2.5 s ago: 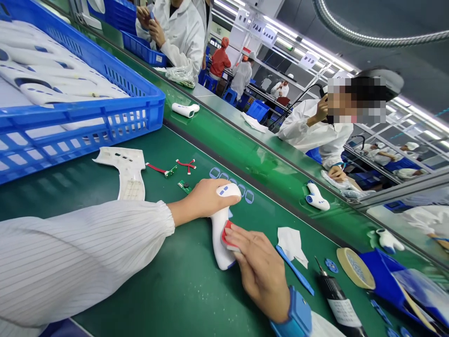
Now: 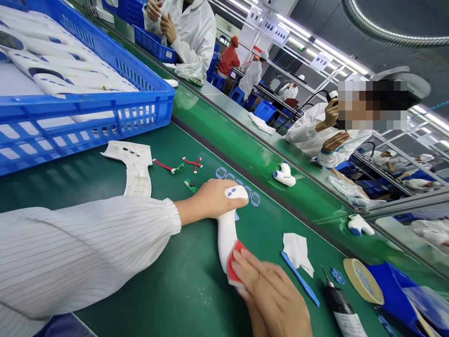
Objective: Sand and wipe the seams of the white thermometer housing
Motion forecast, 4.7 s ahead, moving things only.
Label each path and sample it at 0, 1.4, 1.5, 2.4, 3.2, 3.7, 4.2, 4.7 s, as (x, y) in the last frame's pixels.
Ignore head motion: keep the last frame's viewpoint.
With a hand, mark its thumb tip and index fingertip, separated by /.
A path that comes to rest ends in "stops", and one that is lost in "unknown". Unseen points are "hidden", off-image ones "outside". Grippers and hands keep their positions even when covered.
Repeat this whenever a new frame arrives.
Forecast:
white thermometer housing with blue buttons: (227, 226) (225, 222) (226, 223) (227, 226) (228, 227) (224, 223) (252, 250) (300, 284)
red sandpaper sheet: (236, 263) (233, 231) (236, 246) (239, 264) (241, 260) (236, 235) (306, 291) outside
left hand: (247, 201)/(239, 198) (247, 199)/(240, 195) (247, 200)/(240, 195) (247, 200)/(241, 194) (247, 200)/(240, 195) (248, 199)/(240, 192) (286, 218)/(265, 193) (335, 235)/(296, 209)
right hand: (245, 271)/(230, 256) (244, 255)/(233, 242) (245, 264)/(233, 248) (240, 275)/(230, 256) (244, 272)/(234, 254) (247, 260)/(233, 247) (299, 283)/(285, 256) (371, 319)/(289, 299)

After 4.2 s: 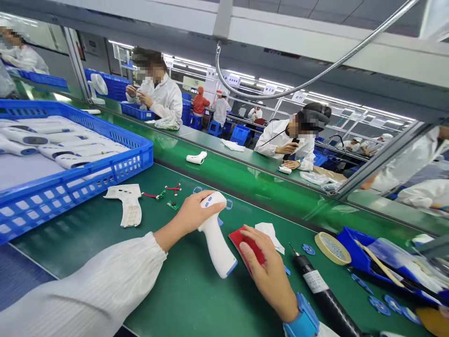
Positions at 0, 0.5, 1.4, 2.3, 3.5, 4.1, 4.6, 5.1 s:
white thermometer housing with blue buttons: (214, 233) (236, 239) (239, 238) (235, 220) (241, 225) (245, 233) (240, 227) (239, 225)
red sandpaper sheet: (246, 246) (271, 247) stops
white wiping cloth: (269, 235) (269, 235) (269, 235) (266, 233) (226, 286) (266, 247) (240, 275) (296, 237)
left hand: (225, 204)/(220, 195) (247, 204)/(238, 199) (245, 205)/(229, 192) (231, 208)/(242, 219) (231, 204)/(250, 222) (237, 210)/(258, 230) (233, 206)/(249, 228) (232, 205)/(248, 222)
right hand: (244, 244)/(241, 234) (266, 241)/(230, 249) (237, 277)/(232, 255) (270, 230)/(272, 220) (235, 283)/(226, 283) (278, 237)/(273, 230) (244, 268)/(232, 268) (286, 230)/(291, 217)

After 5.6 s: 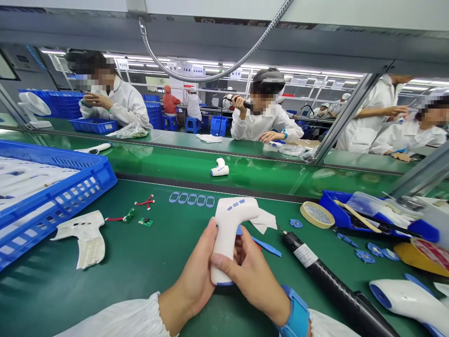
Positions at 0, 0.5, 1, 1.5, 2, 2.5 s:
white thermometer housing with blue buttons: (225, 239) (228, 246) (231, 243) stops
left hand: (215, 221)/(237, 221) (220, 221)/(244, 241) (250, 280)/(246, 235) (225, 226)/(248, 260) (220, 221)/(247, 250) (237, 240)/(243, 246)
right hand: (215, 253)/(224, 224) (238, 223)/(234, 241) (243, 222)/(228, 233) (249, 222)/(241, 253) (247, 225)/(242, 257) (247, 225)/(234, 240)

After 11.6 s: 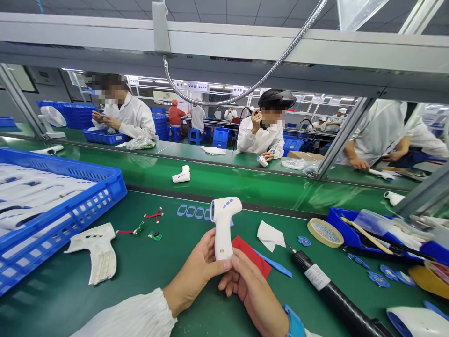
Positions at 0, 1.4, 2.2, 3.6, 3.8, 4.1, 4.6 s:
white thermometer housing with blue buttons: (223, 229) (221, 241) (219, 240) (202, 247) (201, 250) stops
white wiping cloth: (270, 236) (270, 236) (270, 236) (270, 236) (270, 236) (268, 236) (222, 268)
left hand: (233, 261)/(226, 230) (224, 247)/(231, 246) (220, 240)/(229, 239) (212, 258)/(210, 244) (209, 246)/(211, 243) (194, 232)/(209, 245) (191, 229)/(214, 247)
right hand: (232, 254)/(221, 252) (231, 263)/(229, 272) (236, 256)/(235, 265) outside outside (271, 236)/(269, 228) (219, 249)/(216, 247)

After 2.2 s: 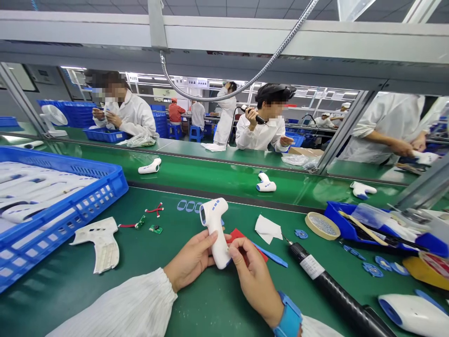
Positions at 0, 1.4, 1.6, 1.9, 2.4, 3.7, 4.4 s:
white thermometer housing with blue buttons: (217, 231) (200, 239) (199, 241) (196, 242) (198, 244) (197, 245) (197, 249)
white wiping cloth: (268, 229) (268, 229) (268, 229) (265, 228) (220, 258) (207, 269) (211, 251)
left hand: (218, 231)/(227, 230) (210, 248)/(209, 236) (207, 237)/(209, 235) (192, 225)/(207, 237) (190, 222)/(212, 238) (192, 223)/(217, 230) (191, 222)/(217, 238)
right hand: (232, 246)/(231, 255) outside outside/(427, 328) (268, 228)/(266, 221) (216, 239)/(214, 238) (201, 253)/(196, 258) (207, 239)/(203, 243)

